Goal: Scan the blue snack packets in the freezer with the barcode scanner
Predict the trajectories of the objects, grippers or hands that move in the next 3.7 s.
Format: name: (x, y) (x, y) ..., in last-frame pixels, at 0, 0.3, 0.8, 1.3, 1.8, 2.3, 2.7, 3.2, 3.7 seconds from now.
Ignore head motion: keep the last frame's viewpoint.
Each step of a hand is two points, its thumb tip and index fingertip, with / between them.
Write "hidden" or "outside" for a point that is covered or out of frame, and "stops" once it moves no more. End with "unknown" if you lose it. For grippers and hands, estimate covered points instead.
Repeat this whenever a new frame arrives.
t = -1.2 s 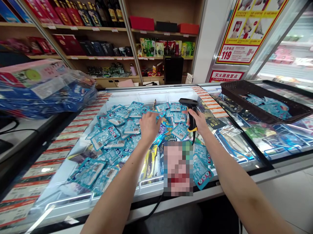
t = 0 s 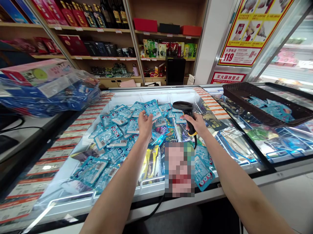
black and yellow barcode scanner: (187, 114) (181, 117) (181, 117) (180, 118) (188, 113) (193, 113) (192, 111) stops
left hand: (153, 114)/(149, 111) (155, 113)/(150, 111) (156, 114)/(151, 112) (155, 114)/(151, 112) (145, 113)/(142, 107) (166, 124)/(169, 118) (162, 122)/(162, 118) (163, 118)/(162, 117) (167, 107)/(166, 104)
right hand: (186, 116)/(184, 118) (180, 122)/(179, 124) (180, 122)/(179, 123) (180, 124)/(179, 123) (186, 115)/(185, 118) (191, 112)/(188, 115) (190, 112)/(189, 113) stops

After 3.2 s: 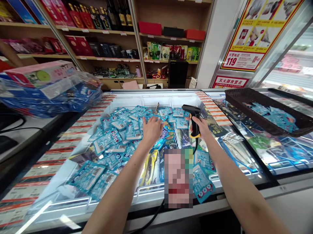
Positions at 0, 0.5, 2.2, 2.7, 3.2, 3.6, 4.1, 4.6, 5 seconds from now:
black and yellow barcode scanner: (194, 116) (193, 117) (183, 124) (183, 124) (183, 124) (182, 124) (180, 124) (178, 118) (183, 118)
blue snack packet: (165, 112) (168, 111) hidden (157, 116) (157, 116) (157, 116) (156, 115) (154, 116) (153, 117)
left hand: (164, 124)/(163, 122) (168, 111)/(167, 109) unknown
right hand: (193, 117)/(189, 119) (192, 117)/(188, 121) (183, 128)/(183, 130) (183, 128)/(183, 131) (183, 128)/(182, 129) (182, 128)/(180, 129) (180, 128)/(178, 129) (177, 118)/(175, 119) (183, 117)/(180, 120)

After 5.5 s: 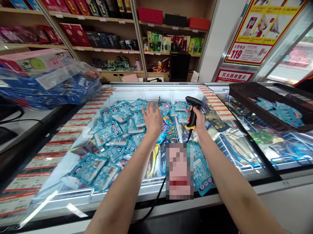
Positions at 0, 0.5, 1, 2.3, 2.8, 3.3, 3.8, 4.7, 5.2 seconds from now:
black and yellow barcode scanner: (194, 109) (192, 108) (192, 110) (188, 112) (188, 112) (195, 107) (197, 107) (197, 109) (188, 112)
blue snack packet: (180, 106) (181, 105) (175, 104) (164, 99) (164, 99) (162, 102) hidden hidden hidden
blue snack packet: hidden hidden hidden hidden hidden hidden hidden (172, 110) (160, 105)
left hand: (161, 113)/(161, 106) (180, 104)/(173, 105) (174, 108)/(169, 104) (163, 104)/(160, 101) (164, 104)/(161, 101) (159, 106)/(158, 101) (159, 115)/(160, 109) (176, 114)/(169, 115) (162, 108)/(156, 108)
right hand: (194, 107)/(190, 110) (194, 107)/(189, 109) (193, 107)/(189, 109) (188, 110)/(184, 113) (189, 110)/(184, 113) (197, 106)/(191, 107) (198, 104)/(194, 107) (197, 107)/(193, 110) (187, 113)/(184, 116)

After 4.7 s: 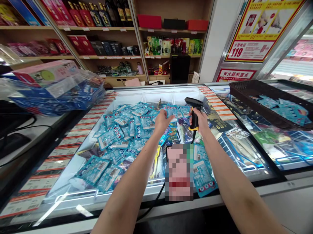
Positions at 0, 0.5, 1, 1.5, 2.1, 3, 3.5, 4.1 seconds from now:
black and yellow barcode scanner: (195, 110) (186, 114) (183, 115) (183, 115) (182, 115) (192, 112) stops
blue snack packet: (171, 112) (159, 108) (159, 108) (159, 108) (158, 108) hidden hidden hidden
left hand: (175, 116)/(168, 117) (161, 111)/(155, 111) (160, 110)/(155, 111) (160, 110)/(155, 111) (159, 110)/(154, 110) (161, 119)/(167, 115) (169, 117)/(166, 115) (179, 116)/(173, 106)
right hand: (194, 109)/(192, 111) (185, 114)/(183, 118) (183, 116)/(182, 121) (183, 117)/(182, 121) (182, 118)/(181, 121) (191, 110)/(189, 113) stops

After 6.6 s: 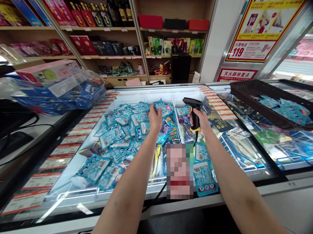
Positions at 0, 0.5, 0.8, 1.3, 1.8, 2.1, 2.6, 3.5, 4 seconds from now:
black and yellow barcode scanner: (194, 110) (198, 108) (200, 107) (199, 107) (197, 107) (193, 111) (186, 114) (184, 114) (189, 112)
blue snack packet: (183, 111) (183, 111) (183, 111) (183, 111) (171, 107) (158, 107) (157, 107) (157, 107) (159, 109)
left hand: (162, 107)/(158, 106) (164, 115)/(170, 111) (171, 114)/(173, 111) (183, 110)/(183, 106) (168, 107)/(166, 106) (156, 111)/(150, 110) (157, 112)/(151, 108) (158, 112)/(151, 106) (159, 113)/(154, 106)
right hand: (194, 109)/(191, 112) (199, 107)/(194, 109) (200, 106)/(196, 108) (199, 106)/(194, 109) (197, 107)/(193, 111) (194, 110)/(188, 112) (187, 114)/(184, 117) (185, 115)/(182, 118) (189, 111)/(187, 113)

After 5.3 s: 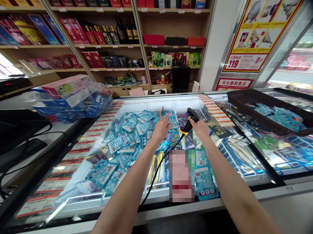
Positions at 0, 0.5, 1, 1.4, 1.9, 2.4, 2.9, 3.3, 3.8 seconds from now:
black and yellow barcode scanner: (191, 119) (192, 124) (192, 124) (192, 124) (192, 124) (192, 124) (192, 124) (197, 114) (145, 107)
bunch of blue snack packets: (205, 175) (205, 175) (205, 175) (205, 175) (205, 172) (156, 134) hidden hidden hidden
left hand: (170, 124)/(171, 114) (165, 127)/(153, 106) (141, 115)/(153, 143) (208, 163)/(192, 159) (207, 171)/(201, 163) (145, 127)/(143, 124) (181, 128)/(177, 120) (195, 124)/(191, 119) (154, 115)/(148, 112)
right hand: (191, 119)/(195, 126) (187, 122)/(190, 101) (212, 107)/(200, 132) (196, 126)/(198, 140) (205, 156)/(207, 151) (173, 125)/(173, 128) (198, 128)/(196, 125) (200, 128)/(198, 121) (185, 127)/(186, 128)

